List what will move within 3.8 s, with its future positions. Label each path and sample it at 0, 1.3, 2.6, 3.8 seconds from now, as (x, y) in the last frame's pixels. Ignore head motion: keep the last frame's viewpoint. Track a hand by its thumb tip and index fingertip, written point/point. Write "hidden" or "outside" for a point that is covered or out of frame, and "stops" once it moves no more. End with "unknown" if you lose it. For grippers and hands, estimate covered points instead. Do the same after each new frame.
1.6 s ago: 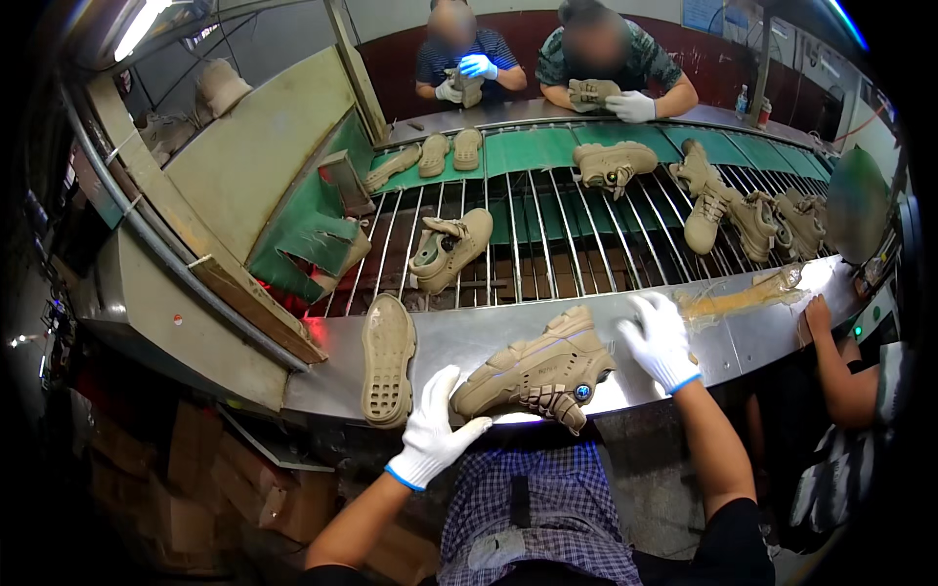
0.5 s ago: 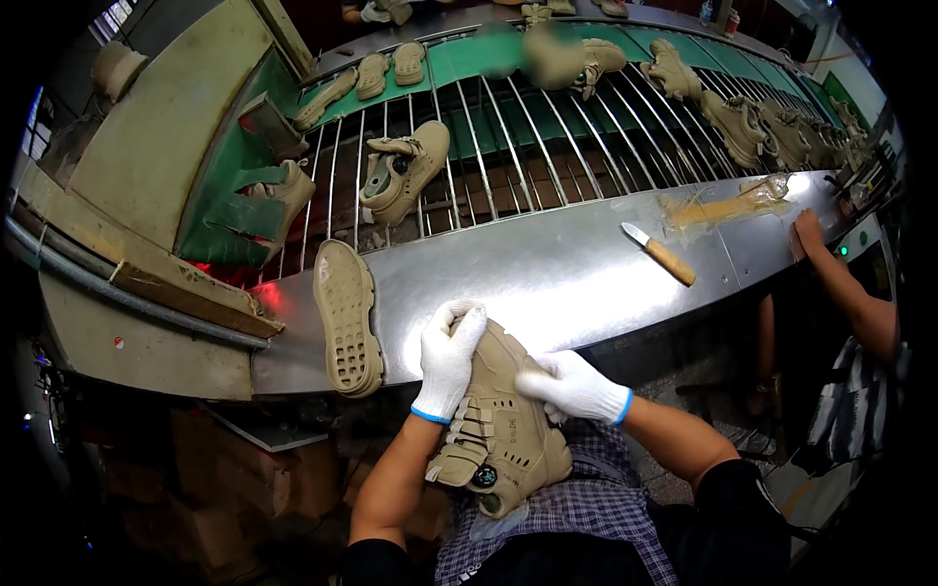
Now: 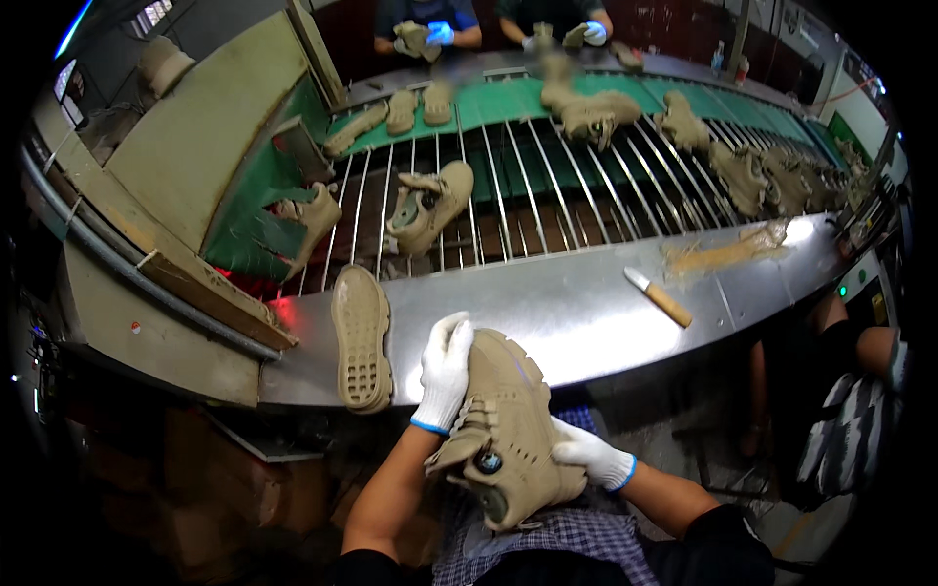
tan boot with sole and dial: (507, 432) (598, 176) stops
tan boot upper with dial: (431, 207) (441, 213) (596, 420) (588, 447)
tan rubber sole: (362, 338) (362, 338) (485, 378) (549, 387)
left hand: (468, 328)/(465, 320) (483, 347)/(472, 336) (456, 318)/(472, 296) (533, 395)/(550, 372)
right hand: (546, 449)/(524, 416) (481, 179)/(481, 183) (605, 394)/(561, 409) (588, 435)/(557, 436)

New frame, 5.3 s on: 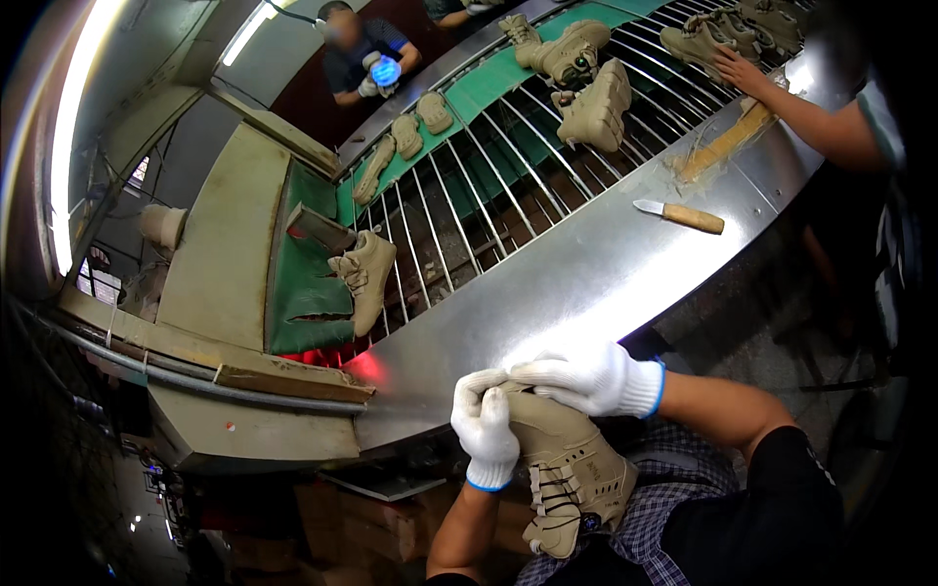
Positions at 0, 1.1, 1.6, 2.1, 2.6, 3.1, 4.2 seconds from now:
tan boot upper with dial: (569, 466) (564, 476) (570, 458) (613, 443) (591, 454) (608, 450) (587, 455)
tan rubber sole: (531, 391) (532, 413) (532, 380) (573, 381) (561, 371) (576, 363) (560, 381)
left hand: (498, 389)/(498, 371) (487, 401)/(503, 392) (484, 356)/(497, 342) (577, 430)/(540, 406) (556, 390)/(538, 362) (578, 393)/(561, 363) (555, 415)/(544, 406)
right hand: (539, 388)/(521, 364) (590, 436)/(548, 402) (530, 417)/(507, 370) (599, 345)/(582, 331) (575, 405)/(561, 351) (596, 382)/(579, 347) (573, 403)/(564, 331)

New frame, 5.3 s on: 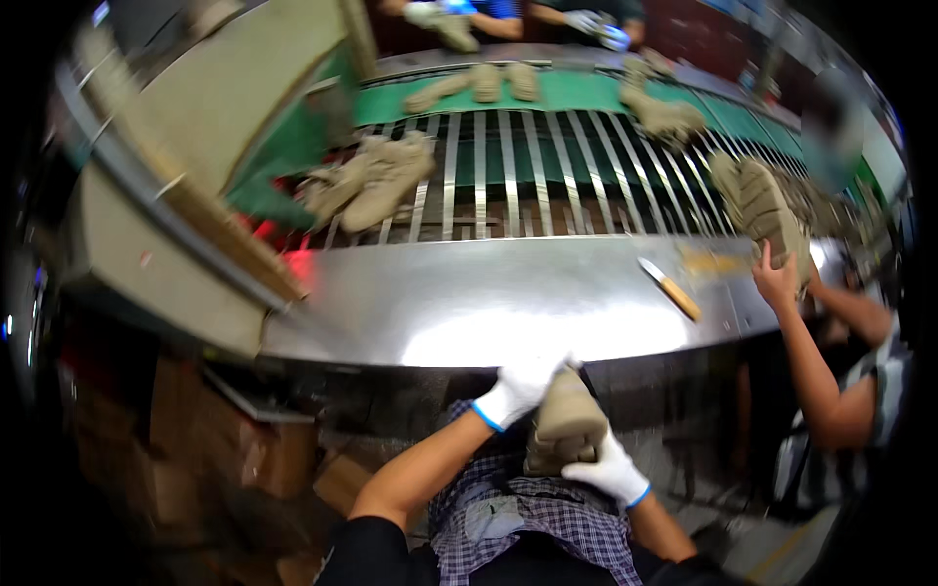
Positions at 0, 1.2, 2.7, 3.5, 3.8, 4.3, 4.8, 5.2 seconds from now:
tan boot upper with dial: (561, 437) (557, 405) (530, 243) (554, 270) (553, 311) (522, 322) (531, 314) (532, 323)
tan rubber sole: (570, 407) (569, 441) (574, 266) (587, 236) (551, 272) (527, 287) (539, 274) (533, 279)
knife with wooden handle: (670, 289) (670, 289) (670, 289) (670, 289) (670, 289) (670, 289) (654, 291) (594, 309)
left hand: (562, 347)/(578, 356) (561, 470)/(537, 429) (538, 253)/(485, 199) (548, 313)/(528, 249) (557, 360)/(564, 309) (561, 360)/(579, 337) (503, 292)/(502, 240) (513, 337)/(496, 288)
right hand: (561, 476)/(579, 415) (566, 471)/(581, 406) (528, 169)/(514, 160) (603, 281)/(596, 248) (603, 287)/(597, 264) (575, 307)/(581, 290) (672, 318)/(670, 293) (619, 319)/(621, 312)

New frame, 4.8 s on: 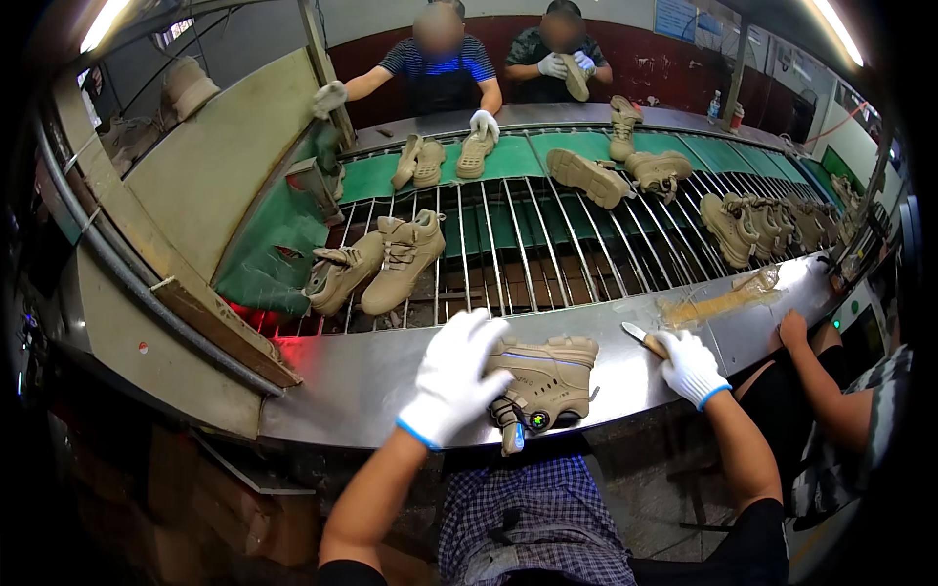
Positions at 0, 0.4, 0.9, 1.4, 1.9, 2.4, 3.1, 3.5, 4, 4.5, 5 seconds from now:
tan boot upper with dial: (536, 388) (537, 395) (519, 394) (517, 396) (512, 398) (514, 409) (514, 404) (515, 393) (503, 395) (504, 496) (481, 497)
tan rubber sole: (539, 350) (533, 353) (516, 344) (522, 336) (523, 347) (532, 357) (527, 359) (522, 362) (486, 364) (537, 463) (516, 473)
knife with wooden handle: (648, 341) (595, 373) (554, 366) (558, 362) (550, 370) (542, 378) (517, 377) (510, 421) (632, 340) stops
left hand: (506, 370)/(501, 322) (520, 411)/(497, 365) (514, 404)/(493, 357) (536, 385)/(508, 329) (531, 383)/(509, 330) (529, 391)/(519, 340) (478, 380)/(481, 363) (484, 381)/(488, 365) (407, 392)/(407, 379) (504, 399)/(489, 404) (472, 390)/(482, 398)
right hand: (668, 361)/(663, 339) (620, 377)/(619, 369) (561, 387)/(573, 382) (564, 378)/(561, 341) (556, 393)/(554, 363) (561, 406)/(545, 370) (528, 409)/(518, 370) (541, 435)/(517, 414) (575, 336)/(579, 313) (535, 492)/(539, 491) (511, 446)/(503, 428)

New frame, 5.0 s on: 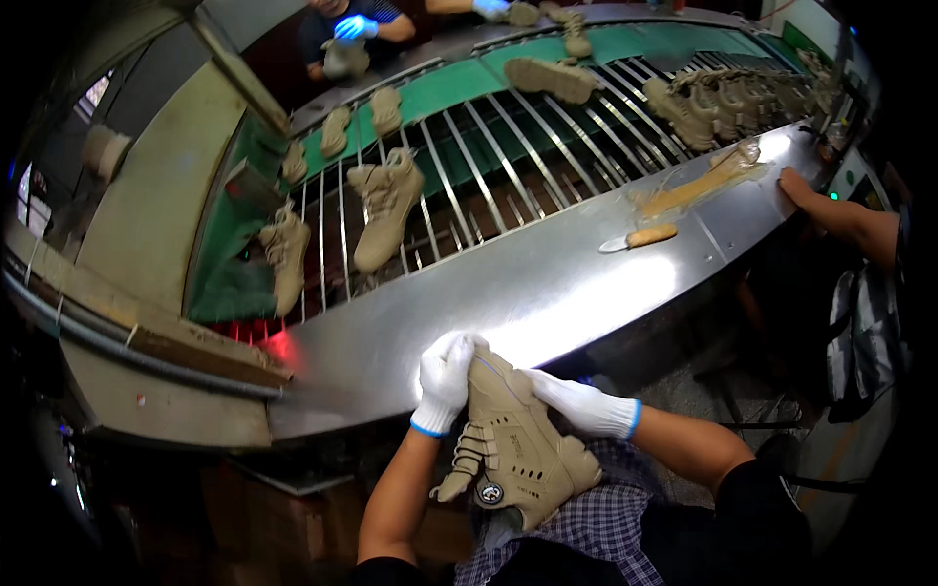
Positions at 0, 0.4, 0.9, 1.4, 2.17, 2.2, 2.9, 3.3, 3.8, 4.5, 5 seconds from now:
tan boot upper with dial: (516, 447) (531, 388) (566, 95) stops
tan rubber sole: (545, 415) (565, 358) (584, 84) (584, 84) (584, 84) (584, 84) (584, 84) (584, 84) (584, 84) (584, 84) hidden
left hand: (471, 341)/(485, 346) (422, 344)/(428, 336) (456, 508)/(453, 509) (483, 491)/(496, 488) (462, 464)/(457, 468) (462, 464)/(457, 469) (457, 460)/(447, 470) (421, 460)/(407, 460) (358, 420)/(333, 406) (361, 336)/(353, 329) (352, 342)/(345, 335)
right hand: (528, 393)/(517, 372) (570, 398)/(529, 350) (562, 434)/(550, 401) (528, 314)/(440, 202) (665, 365)/(664, 362) (670, 356)/(668, 353) (713, 150)/(695, 137) (594, 382)/(612, 371) (476, 322)/(472, 302) (464, 264)/(466, 255) (453, 267)/(453, 258)

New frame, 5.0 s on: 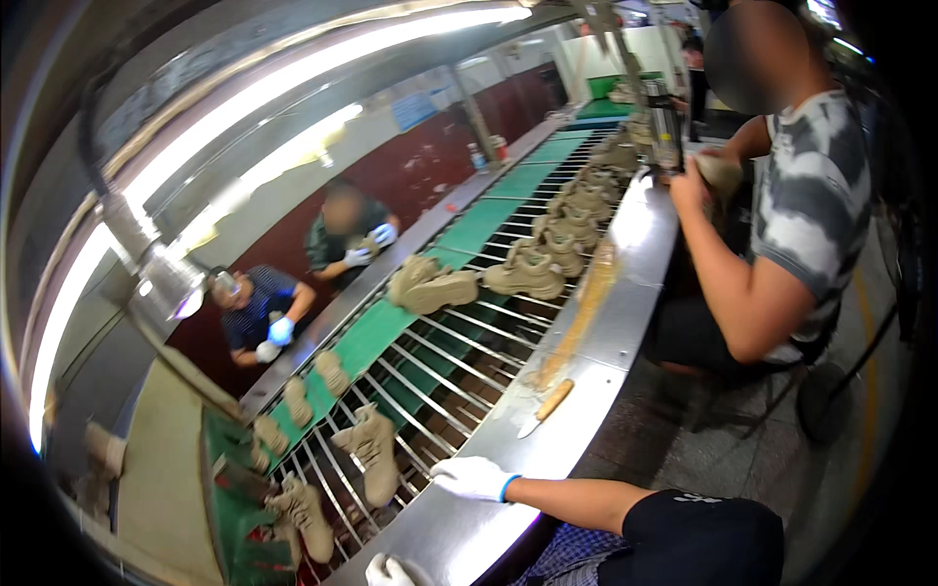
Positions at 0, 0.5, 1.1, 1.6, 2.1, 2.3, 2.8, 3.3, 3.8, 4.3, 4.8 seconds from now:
left hand: (390, 559)/(382, 556) outside outside outside (371, 581)/(367, 576) (363, 544)/(359, 540) (364, 536)/(362, 532) (364, 539)/(362, 535) (371, 536)/(368, 532) (356, 532)/(353, 527) (354, 531)/(351, 527)
right hand: (439, 479)/(436, 473) (437, 476)/(435, 469) (430, 478)/(429, 470) (447, 458)/(444, 453) (444, 452)/(440, 443) (446, 450)/(442, 441) (441, 457)/(444, 453) (433, 459)/(442, 455) (398, 501)/(401, 497) (358, 532)/(353, 523) (358, 530)/(355, 525)

